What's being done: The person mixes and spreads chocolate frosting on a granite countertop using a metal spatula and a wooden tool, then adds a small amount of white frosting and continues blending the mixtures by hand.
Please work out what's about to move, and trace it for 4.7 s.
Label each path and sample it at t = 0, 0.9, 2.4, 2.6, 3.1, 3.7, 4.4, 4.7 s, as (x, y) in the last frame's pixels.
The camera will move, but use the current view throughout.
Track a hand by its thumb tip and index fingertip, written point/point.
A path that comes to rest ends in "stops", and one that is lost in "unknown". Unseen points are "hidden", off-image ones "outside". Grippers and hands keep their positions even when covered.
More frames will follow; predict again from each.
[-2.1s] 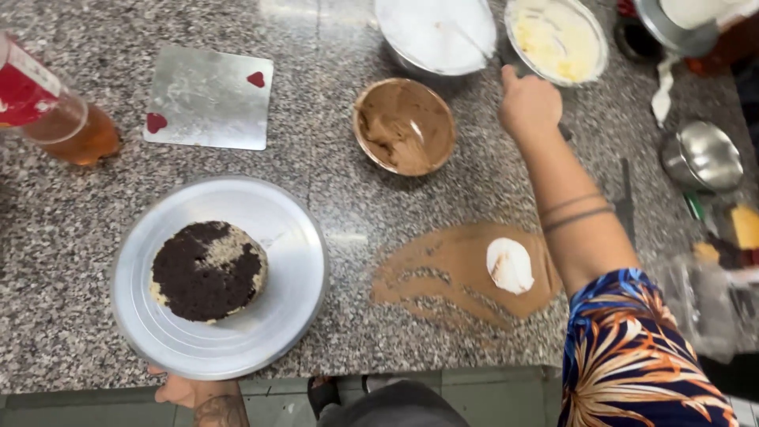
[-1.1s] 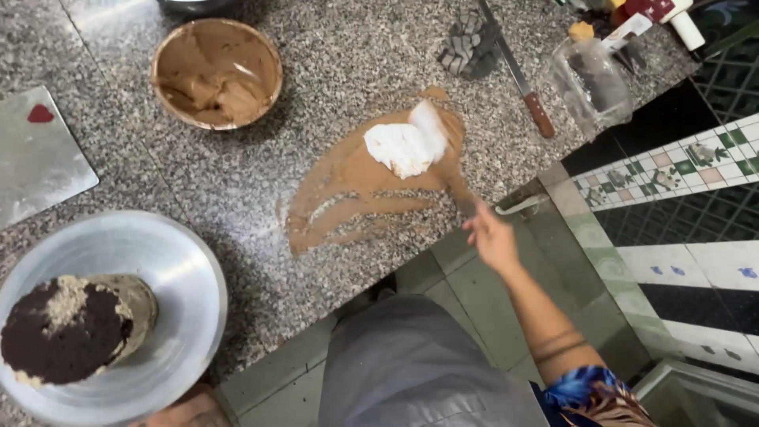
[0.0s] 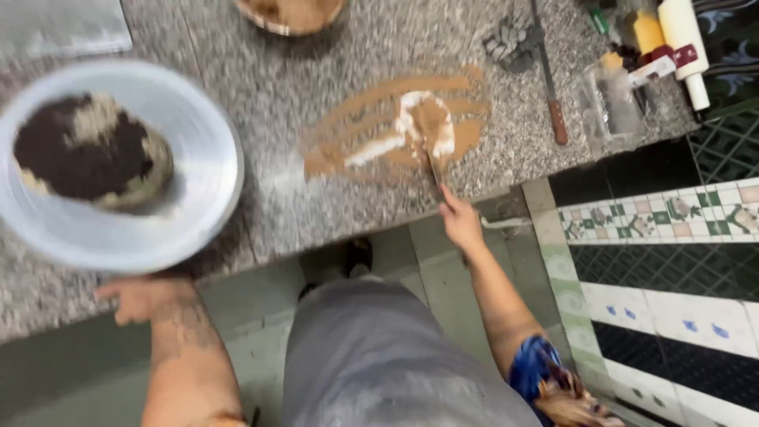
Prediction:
metal icing spatula with black handle: (434, 171) (478, 148) (446, 156) (503, 160) (338, 231) (470, 168) (443, 161) (440, 95)
left hand: (82, 293)/(120, 300) (81, 298)/(121, 306) (86, 291)/(125, 293) (90, 303)/(130, 306) (88, 301)/(129, 306) (210, 280)/(224, 290) (317, 323)/(323, 325) (334, 312)/(341, 318)
right hand: (439, 208)/(439, 185) (477, 170)/(471, 170) (460, 191)/(460, 171) (504, 184)/(513, 162) (356, 258)/(355, 225) (472, 189)/(476, 169) (475, 171)/(457, 153) (457, 108)/(445, 89)

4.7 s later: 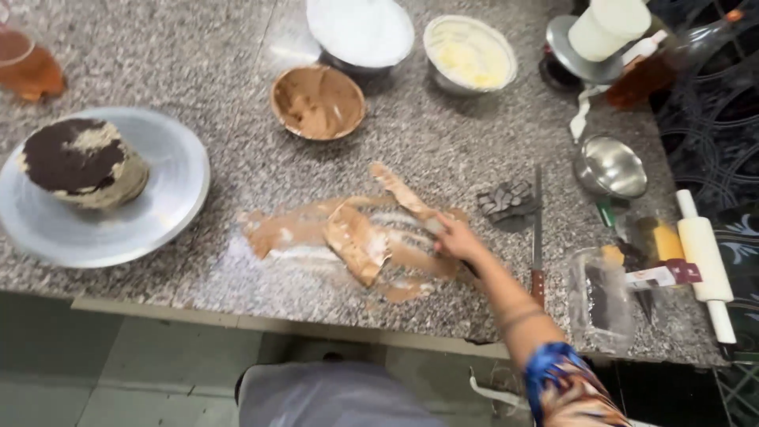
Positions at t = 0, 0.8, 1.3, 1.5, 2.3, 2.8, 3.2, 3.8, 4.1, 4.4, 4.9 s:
metal icing spatula with black handle: (427, 216) (440, 274) (302, 271) (297, 303) (407, 341) (394, 313) outside (401, 393) (392, 330) (493, 346) (350, 311)
left hand: (240, 385)/(245, 395) (198, 398)/(202, 412) (159, 340)/(162, 349) (136, 338)/(136, 346) (227, 319)/(222, 333) (224, 327)/(215, 334) (218, 331)/(214, 345) (205, 326)/(204, 335) (206, 332)/(201, 348) (163, 346)/(157, 363) (188, 343)/(185, 356)
right hand: (438, 233)/(435, 213) (452, 303)/(454, 276) (292, 309)/(302, 276) (289, 330)/(305, 302) (379, 400)/(396, 364) (389, 336)/(375, 337) outside (386, 422)/(380, 426) (388, 360)/(395, 351) (476, 354)/(495, 341) (340, 328)/(360, 305)

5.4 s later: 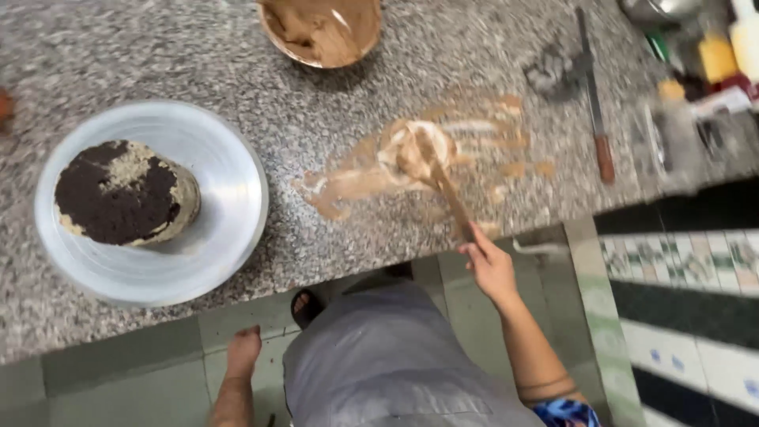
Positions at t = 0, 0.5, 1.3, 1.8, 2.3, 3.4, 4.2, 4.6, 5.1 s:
metal icing spatula with black handle: (457, 210) (480, 162) (507, 168) stops
dark cup of chocolate syrup: hidden outside (218, 19) (335, 105) (438, 140) (455, 121) (457, 148) (451, 154) (420, 135)
left hand: (258, 318)/(253, 323) (421, 230)/(417, 229) (216, 44)/(221, 53) (313, 134)/(312, 139) (395, 152)/(383, 171) (412, 128)/(396, 146) (422, 156)/(403, 171) (410, 152)/(396, 166) (378, 138)/(371, 151)
right hand: (474, 242)/(479, 213) (520, 183)/(494, 166) (522, 189)/(527, 168) (488, 163)/(490, 141) (516, 185)/(515, 167) (527, 212)/(527, 196) (455, 210)/(471, 176) (460, 166)/(451, 142) (471, 141)/(451, 112)

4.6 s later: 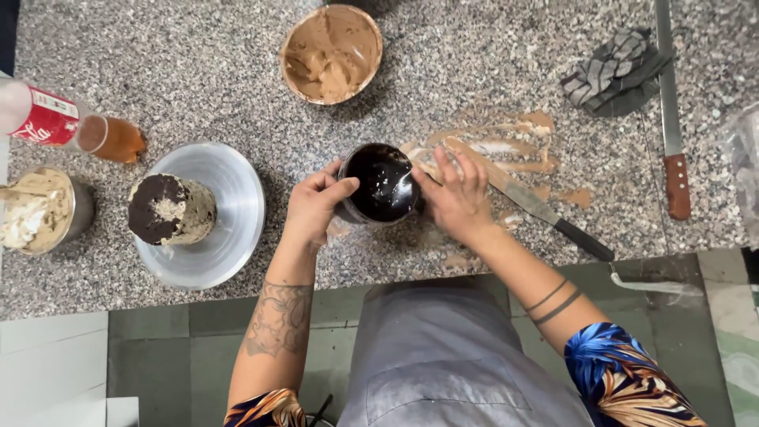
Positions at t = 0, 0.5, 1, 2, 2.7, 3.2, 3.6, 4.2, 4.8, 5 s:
metal icing spatula with black handle: (525, 198) (525, 198) (525, 198) (525, 198) (451, 207) (468, 238) (450, 247) (449, 237) (500, 223) (441, 242)
dark cup of chocolate syrup: (378, 185) (369, 164) (275, 89) (218, 37) hidden hidden hidden hidden hidden hidden
left hand: (354, 181)/(340, 193) (340, 166)/(334, 177) (259, 108)/(267, 110) (277, 138)/(278, 136) (262, 300)/(254, 300) (227, 329)/(220, 330) (203, 335)/(210, 332) (176, 303)/(203, 299) (184, 274)/(199, 290) (171, 296)/(203, 293)
right hand: (439, 189)/(412, 168) (428, 169)/(403, 140) (475, 209)/(487, 177) (459, 217)/(472, 191) (479, 250)/(467, 224) (452, 268)/(461, 244) (452, 275)/(451, 253) (438, 270)/(439, 248) (486, 258)/(488, 240) (448, 277)/(442, 255)

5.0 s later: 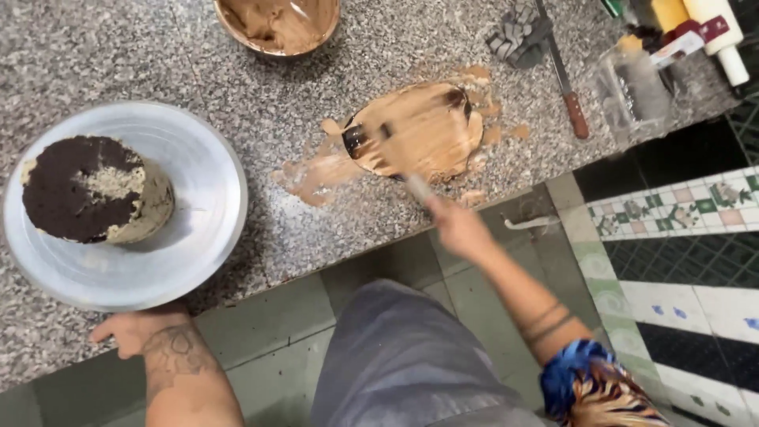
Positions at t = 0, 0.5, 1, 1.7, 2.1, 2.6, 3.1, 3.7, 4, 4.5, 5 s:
metal icing spatula with black handle: (420, 190) (492, 154) (466, 165) (386, 208) (444, 190) (450, 178) (496, 164) (444, 195) (454, 187) (503, 172) (509, 193)
left hand: (87, 336)/(131, 324) (88, 341)/(130, 328) (91, 341)/(132, 332) (86, 335)/(127, 329) (85, 340)/(125, 328) (106, 302)/(113, 338) (85, 335)/(130, 324) (83, 334)/(130, 321) (78, 341)/(124, 324) (89, 347)/(133, 345) (87, 337)/(127, 322)
right hand: (440, 217)/(429, 197) (495, 183)/(494, 175) (475, 191)/(469, 171) (394, 239)/(400, 205) (455, 228)/(453, 201) (448, 207)/(444, 185) (495, 184)/(493, 170) (466, 223)/(456, 204) (473, 206)/(473, 192) (512, 196)/(509, 180) (510, 221)/(524, 196)

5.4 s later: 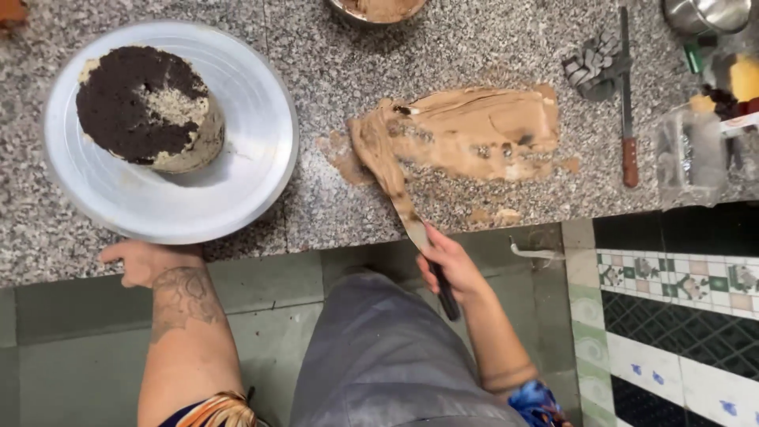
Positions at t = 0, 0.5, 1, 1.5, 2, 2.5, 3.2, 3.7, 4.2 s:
metal icing spatula with black handle: (409, 219) (508, 209) (496, 188) (517, 144) (500, 181) (500, 189) (505, 183) (513, 193) (540, 175)
left hand: (94, 249)/(135, 257) (93, 255)/(131, 262) (97, 267)/(134, 274) (101, 260)/(138, 272) (96, 253)/(134, 265) (93, 267)/(126, 272) (96, 260)/(135, 263) (93, 264)/(132, 268) (95, 260)/(132, 272)
right hand: (424, 247)/(420, 219) (514, 233)/(518, 214) (500, 203)/(503, 177) (529, 166)/(525, 141) (546, 209)/(519, 185) (496, 221)/(497, 198) (503, 217)/(499, 196) (518, 221)/(517, 208) (527, 221)/(531, 192)

